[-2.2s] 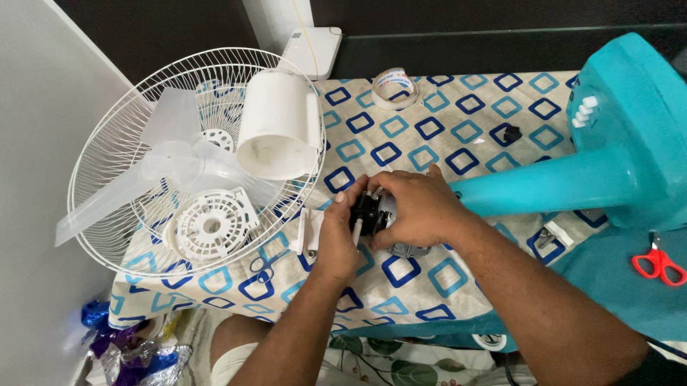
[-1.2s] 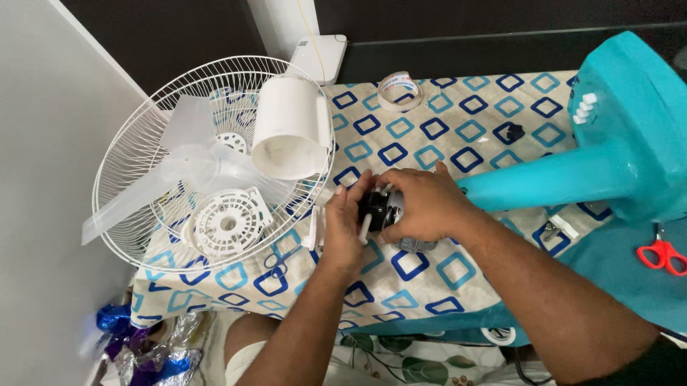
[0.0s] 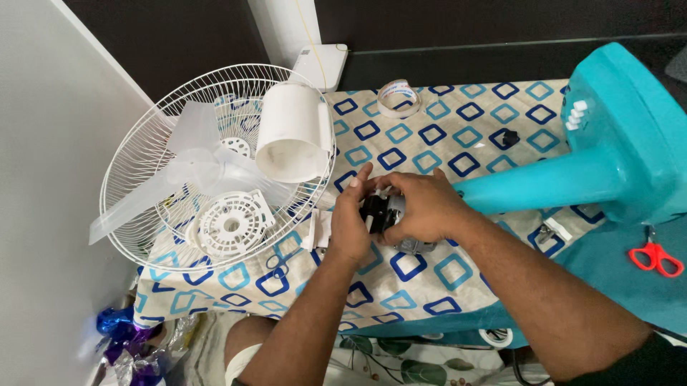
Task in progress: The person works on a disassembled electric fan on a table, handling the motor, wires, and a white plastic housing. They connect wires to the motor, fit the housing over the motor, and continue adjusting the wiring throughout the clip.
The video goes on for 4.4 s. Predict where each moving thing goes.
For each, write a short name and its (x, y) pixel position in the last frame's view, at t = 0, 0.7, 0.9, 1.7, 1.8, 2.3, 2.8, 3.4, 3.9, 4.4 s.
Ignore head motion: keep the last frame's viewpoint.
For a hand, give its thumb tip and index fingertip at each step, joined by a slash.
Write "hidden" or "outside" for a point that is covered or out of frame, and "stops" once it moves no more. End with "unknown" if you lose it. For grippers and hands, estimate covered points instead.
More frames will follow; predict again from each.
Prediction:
white plastic motor housing: (293, 132) (293, 132) (301, 131) (243, 126) (247, 147) (256, 242) (276, 251) (283, 254) (301, 245) (322, 169)
metal fan motor: (398, 219) (404, 208) (404, 207) (398, 211) (397, 211) (394, 210) (395, 216) (405, 212) (411, 208) (434, 195)
left hand: (354, 181)/(372, 166) (273, 119)/(238, 127) (293, 118)/(268, 147) (225, 153)/(237, 138) (210, 188)/(242, 163) (219, 283)/(256, 244) (272, 293)/(272, 251) (292, 290)/(274, 261) (308, 276)/(282, 246) (333, 188)/(298, 176)
right hand: (385, 249)/(380, 192) (384, 220)/(405, 172) (384, 218)/(405, 174) (376, 207)/(402, 171) (376, 200)/(402, 166) (385, 224)/(382, 169) (378, 210)/(385, 161) (421, 214)/(439, 250) (426, 217)/(431, 253) (451, 211)/(451, 242)

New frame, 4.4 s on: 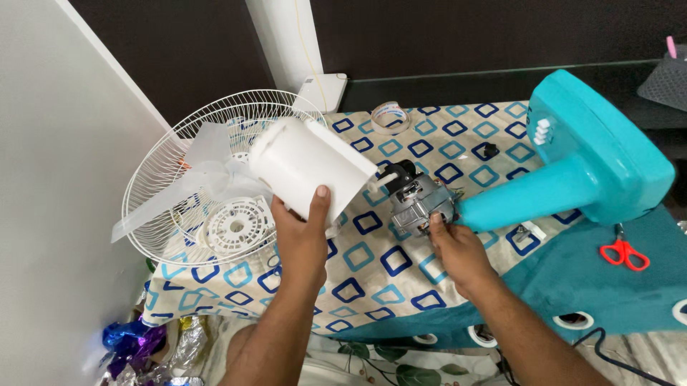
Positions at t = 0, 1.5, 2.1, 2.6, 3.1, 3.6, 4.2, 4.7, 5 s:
white plastic motor housing: (311, 172) (409, 170) (413, 182) (409, 184) (404, 188) (405, 194) (393, 184) stops
metal fan motor: (419, 200) (446, 216) hidden hidden hidden hidden (401, 213) stops
left hand: (322, 190)/(294, 183) (425, 196)/(377, 167) (434, 209)/(377, 172) (424, 211)/(390, 183) (410, 196)/(341, 166) (408, 195)/(370, 176) (367, 181)/(385, 181) stops
right hand: (434, 215)/(436, 244) (425, 221)/(422, 240) (426, 226)/(421, 232) (429, 227)/(420, 234) (426, 231)/(420, 239) (418, 228)/(415, 230) (392, 222)/(396, 231) (377, 245)/(390, 246) (464, 222)/(474, 218)

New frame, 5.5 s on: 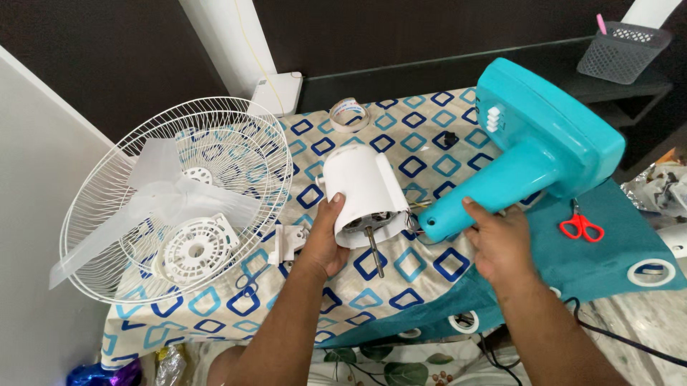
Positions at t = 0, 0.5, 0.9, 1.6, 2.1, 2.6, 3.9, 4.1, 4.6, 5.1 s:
white plastic motor housing: (364, 193) (364, 193) (367, 194) (383, 192) (373, 197) (366, 197) (351, 193) (352, 193) stops
metal fan motor: (368, 223) (368, 223) (370, 224) (382, 227) (369, 229) (368, 229) hidden hidden hidden (362, 221)
teal fan base stand: (531, 152) (548, 143) (543, 142) (540, 142) (538, 144) (538, 143) (534, 144) (526, 146) (530, 150) (534, 147)
left hand: (339, 192)/(345, 190) (338, 194)/(344, 188) (344, 193)/(343, 192) (367, 192)/(345, 193) (350, 196)/(328, 191) (333, 208)/(316, 183) (357, 224)/(360, 197) (362, 224)/(365, 196) (363, 232)/(369, 196) (375, 254)/(365, 221)
right hand: (468, 200)/(482, 189) (484, 169)/(489, 166) (475, 172)/(486, 162) (471, 181)/(482, 169) (470, 182)/(481, 168) (478, 183)/(492, 167) (466, 185)/(498, 170) (456, 190)/(514, 173) (466, 204)/(527, 186) (430, 217)/(437, 209)

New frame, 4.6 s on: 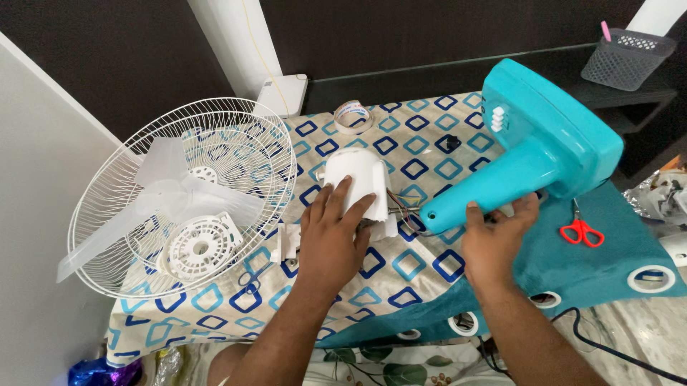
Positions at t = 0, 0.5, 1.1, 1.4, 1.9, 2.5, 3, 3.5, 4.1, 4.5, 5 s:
thin black wire piece: hidden hidden hidden (437, 256) (455, 212) (457, 207) (446, 208) (428, 200) (421, 205) (427, 219) (431, 220)
left hand: (366, 232)/(372, 197) (377, 254)/(368, 222) (374, 270)/(369, 250) (389, 287)/(387, 276) (405, 209)/(411, 195) (399, 203)/(408, 202) (410, 190)/(414, 189) (416, 187)/(416, 185) (419, 189)/(417, 187) (418, 196)/(416, 195) (422, 196)/(418, 198)
right hand: (469, 206)/(530, 189) (433, 219)/(439, 211) (418, 245)/(426, 247) (427, 250)/(438, 257) (450, 228)/(467, 210) (458, 233)/(462, 212) (447, 225)/(450, 217) (429, 211)/(434, 207) (422, 212)/(429, 211) (429, 194)/(421, 185) (426, 196)/(430, 190)

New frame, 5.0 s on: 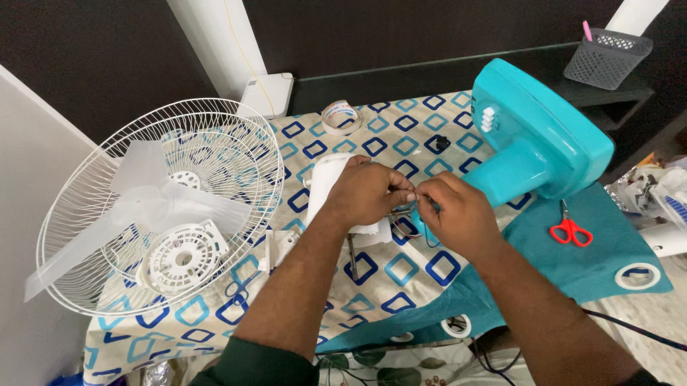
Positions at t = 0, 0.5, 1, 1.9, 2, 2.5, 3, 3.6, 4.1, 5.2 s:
thin black wire piece: (424, 223) (411, 209) (409, 207) (407, 200) (408, 198) (408, 195) (407, 190) (405, 188) (406, 190) (400, 193)
left hand: (414, 199)/(409, 200) (406, 198)/(406, 196) (409, 195)/(405, 197) (407, 194)/(405, 195) (408, 194)/(405, 195) (406, 187)/(402, 189) (402, 188)/(401, 185) (402, 189)/(399, 188) (401, 191)/(401, 190) (396, 186)/(394, 182)
right hand: (418, 199)/(422, 193) (419, 195)/(421, 193) (413, 191)/(419, 193) (419, 191)/(413, 186) (417, 191)/(420, 187) (410, 184)/(416, 185) (415, 174)/(413, 182) (407, 185)/(415, 181) (410, 176)/(416, 188) (409, 230)/(414, 192)

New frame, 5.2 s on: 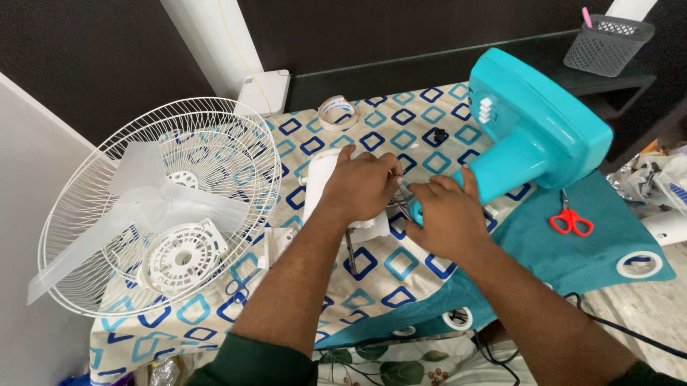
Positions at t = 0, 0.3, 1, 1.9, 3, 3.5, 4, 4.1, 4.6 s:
left hand: (395, 181)/(393, 178) (397, 202)/(398, 159) (387, 191)/(390, 149) (390, 192)/(393, 169) (390, 193)/(393, 186) (390, 191)/(396, 183) (390, 191)/(393, 183) stops
right hand: (410, 226)/(414, 187) (412, 223)/(411, 178) (413, 209)/(407, 171) (411, 200)/(408, 185) (405, 185)/(409, 161) (402, 179)/(406, 169) (401, 175)/(403, 170) (400, 182)/(409, 154) (402, 191)/(407, 178)

